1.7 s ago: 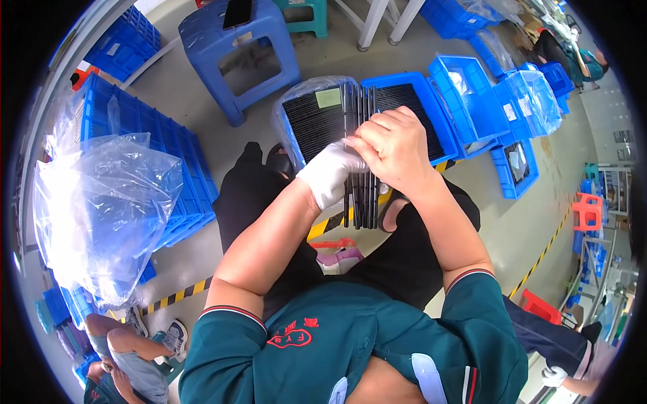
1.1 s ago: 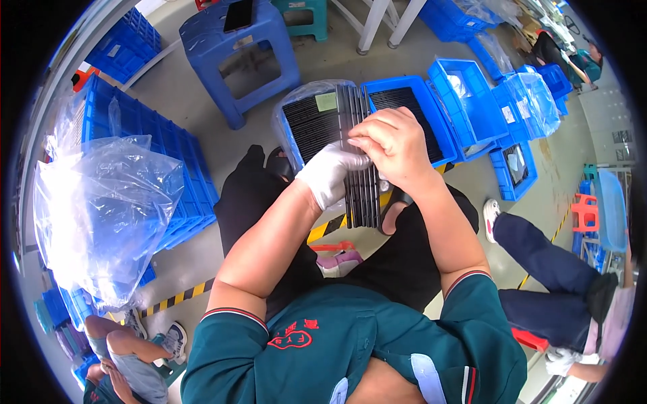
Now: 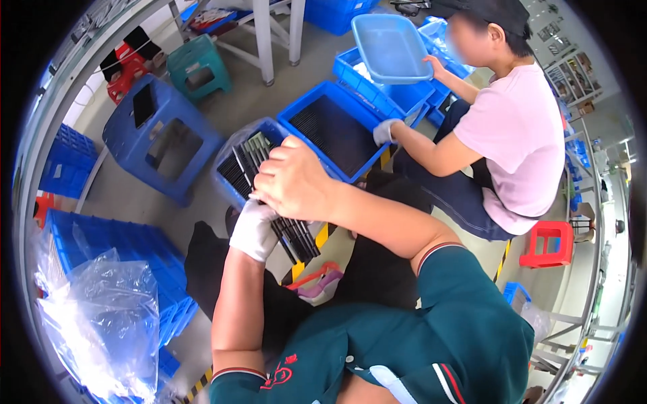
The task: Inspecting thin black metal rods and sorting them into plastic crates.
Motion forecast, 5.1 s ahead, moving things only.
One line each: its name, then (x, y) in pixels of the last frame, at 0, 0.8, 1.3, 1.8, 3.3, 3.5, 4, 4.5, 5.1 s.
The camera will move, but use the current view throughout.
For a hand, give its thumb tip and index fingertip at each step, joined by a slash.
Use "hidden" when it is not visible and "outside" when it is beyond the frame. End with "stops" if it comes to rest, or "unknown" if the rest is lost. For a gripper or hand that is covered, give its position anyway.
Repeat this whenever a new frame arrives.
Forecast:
bundle of thin black rods: (276, 198) (282, 203) (291, 208) (272, 221) (274, 214) (273, 210) (274, 205) (276, 201) (280, 202)
left hand: (289, 209)/(282, 186) (293, 206)/(294, 191) (299, 208)/(301, 199) (275, 212)/(277, 199) (278, 211)/(279, 197) (278, 212)/(279, 198) (281, 206)/(281, 190) (287, 195)/(290, 180) (284, 191)/(285, 183)
right hand: (259, 196)/(273, 191) (266, 195)/(277, 189) (276, 202)/(275, 195) (256, 215)/(257, 203) (261, 205)/(264, 201) (261, 203)/(265, 200) (264, 202)/(265, 197) (264, 174)/(265, 169) (259, 195)/(261, 188)

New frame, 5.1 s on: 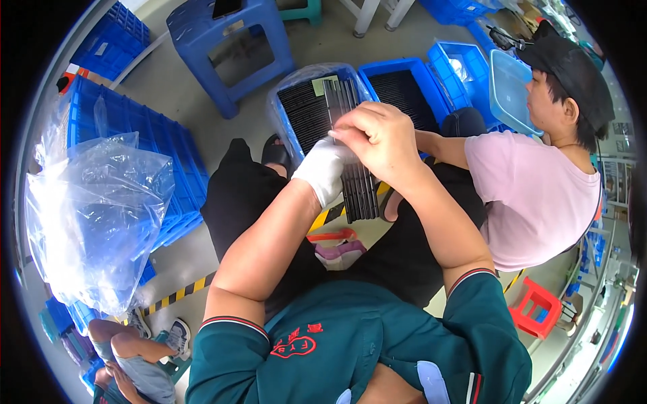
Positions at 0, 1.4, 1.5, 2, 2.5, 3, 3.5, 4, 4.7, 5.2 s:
bundle of thin black rods: (352, 149) (347, 140) (337, 134) (322, 126) (322, 127) (352, 87) (302, 63) (307, 81) (304, 82) (300, 82)
small brass-handled blade tool: hidden (379, 106) (383, 106) (365, 121) (362, 126) hidden hidden hidden hidden hidden
left hand: (363, 141)/(365, 133) (360, 128)/(368, 119) (349, 115)/(358, 111) (327, 105)/(338, 98) (327, 106)/(337, 99) (362, 67)/(369, 65) (301, 42)/(312, 41) (302, 57)/(316, 56) (291, 64)/(303, 61) (286, 63)/(301, 60)
right hand: (340, 132)/(346, 126) (368, 113)/(373, 106) (374, 113)/(376, 106) (359, 129)/(360, 122) (356, 131)/(360, 125) (385, 94)/(392, 92) (403, 91)/(407, 96) (390, 115)/(392, 121) (386, 120)/(385, 124) (383, 111)/(384, 115)

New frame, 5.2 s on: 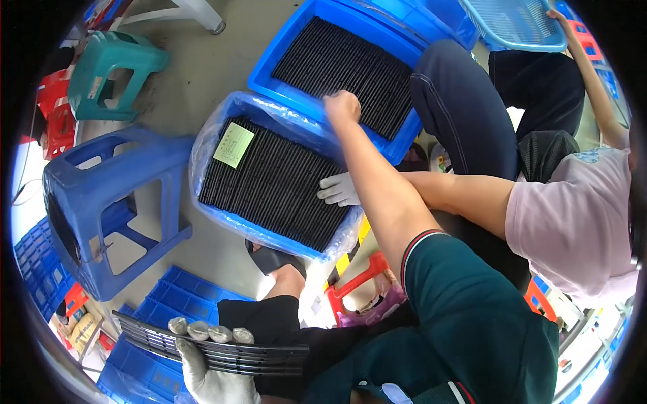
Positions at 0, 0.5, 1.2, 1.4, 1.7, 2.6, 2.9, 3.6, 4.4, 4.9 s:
bundle of thin black rods: (210, 353) (221, 356) (224, 353) (220, 329) (216, 280) (179, 273) (179, 270) (179, 301) (225, 277) (214, 271)
small brass-handled blade tool: hidden hidden hidden hidden hidden hidden hidden hidden (289, 296) (280, 305)
left hand: (177, 346)/(176, 325) (184, 349)/(186, 328) (194, 340)/(196, 326) (190, 312)/(196, 299) (185, 251)/(191, 250) (141, 258)/(141, 253) (140, 258)/(139, 248) (137, 281)/(143, 285) (184, 254)/(186, 231) (200, 250)/(201, 226)
right hand: (323, 95)/(329, 98) (254, 159)/(261, 158) (257, 192)/(260, 188) (265, 211)/(267, 205) (268, 178)/(277, 163) (315, 226)/(315, 223) (307, 170)/(307, 164) (296, 109)/(303, 98) (278, 306)/(264, 291) (280, 310)/(288, 305)

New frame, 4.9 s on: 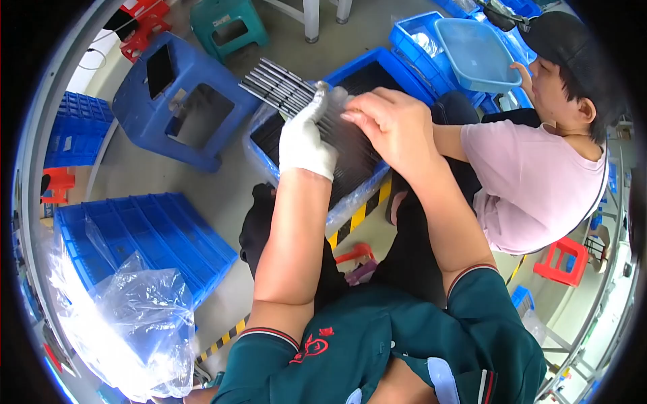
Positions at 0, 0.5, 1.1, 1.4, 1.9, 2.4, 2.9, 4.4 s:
bundle of thin black rods: (308, 111) (317, 115) (311, 117) (312, 120) (314, 124) (312, 121) (307, 123) (302, 120)
small brass-handled blade tool: (354, 111) (366, 104) (354, 107) (347, 119) (347, 117) (346, 116) (345, 114) hidden
left hand: (319, 91)/(325, 85) (316, 92)/(325, 88) (307, 90)/(318, 85) (312, 94)/(322, 86) (311, 96)/(320, 89) (315, 96)/(323, 93) (307, 94)/(316, 87) (308, 98)/(313, 90)
right hand: (351, 116)/(358, 111) (356, 113)/(356, 104) (346, 115)/(349, 107) (341, 125)/(348, 119) (336, 128)/(348, 121) (352, 106)/(355, 100) (337, 122)/(341, 114) (327, 135)/(333, 128)

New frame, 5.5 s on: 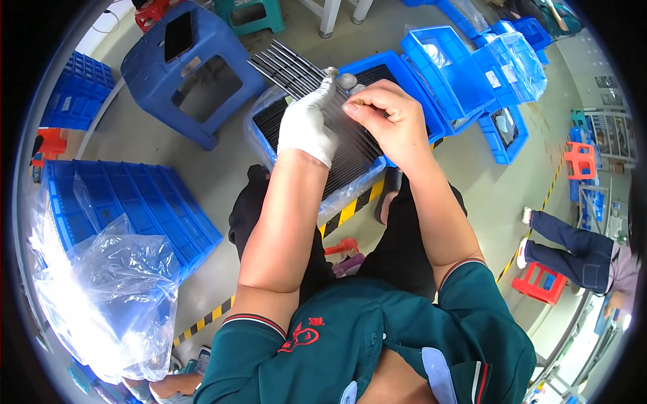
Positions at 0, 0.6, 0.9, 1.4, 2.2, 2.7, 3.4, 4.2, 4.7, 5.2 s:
bundle of thin black rods: (316, 98) (314, 100) (316, 105) (329, 104) (313, 100) (317, 101) (314, 97) (333, 110) (384, 124) (400, 144)
small brass-handled blade tool: (357, 102) (363, 97) (367, 94) (373, 88) (374, 90) (374, 91) (404, 124) (432, 159) (469, 232) (494, 217)
left hand: (326, 76)/(334, 72) (325, 79)/(331, 75) (328, 83)/(333, 78) (328, 75)/(347, 79) (322, 77)/(331, 75) (326, 79)/(336, 78) (324, 77)/(333, 75) (337, 90)/(347, 89) (397, 127)/(392, 128) (392, 138)/(388, 139)
right hand: (350, 108)/(352, 102) (338, 118)/(343, 111) (338, 121)/(346, 116) (358, 97)/(366, 91) (341, 117)/(341, 110) (365, 91)/(370, 90) (338, 122)/(341, 115) (423, 164)/(423, 159) (464, 237)/(468, 226) (502, 225)/(498, 215)

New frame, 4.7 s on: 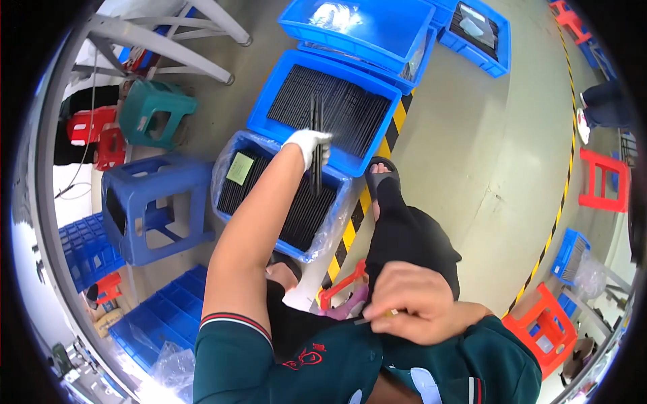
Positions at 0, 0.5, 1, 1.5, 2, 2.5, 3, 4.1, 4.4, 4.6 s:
bundle of thin black rods: (316, 143) (374, 126) hidden hidden hidden hidden hidden hidden hidden hidden
small brass-handled blade tool: (380, 316) (435, 271) (442, 286) (412, 312) (360, 313) hidden hidden hidden (202, 282) (223, 313)
bundle of thin black rods: hidden hidden hidden hidden hidden hidden hidden (260, 231) (275, 320) (281, 338)
left hand: (333, 135)/(328, 141) (362, 126)/(360, 129) (364, 122)/(358, 114) (299, 221)/(287, 213) (249, 201)/(241, 193) (235, 194)/(233, 192) (231, 199)/(230, 190) (275, 247)/(281, 230) (297, 332)/(306, 309) (270, 324)/(296, 316)
right hand: (373, 325)/(372, 312) (445, 290)/(438, 270) (455, 302)/(448, 279) (416, 333)/(411, 308) (365, 333)/(360, 308) (314, 316)/(317, 306) (319, 316)/(317, 308) (301, 268)/(300, 259) (198, 279)/(201, 276) (212, 310)/(220, 307)

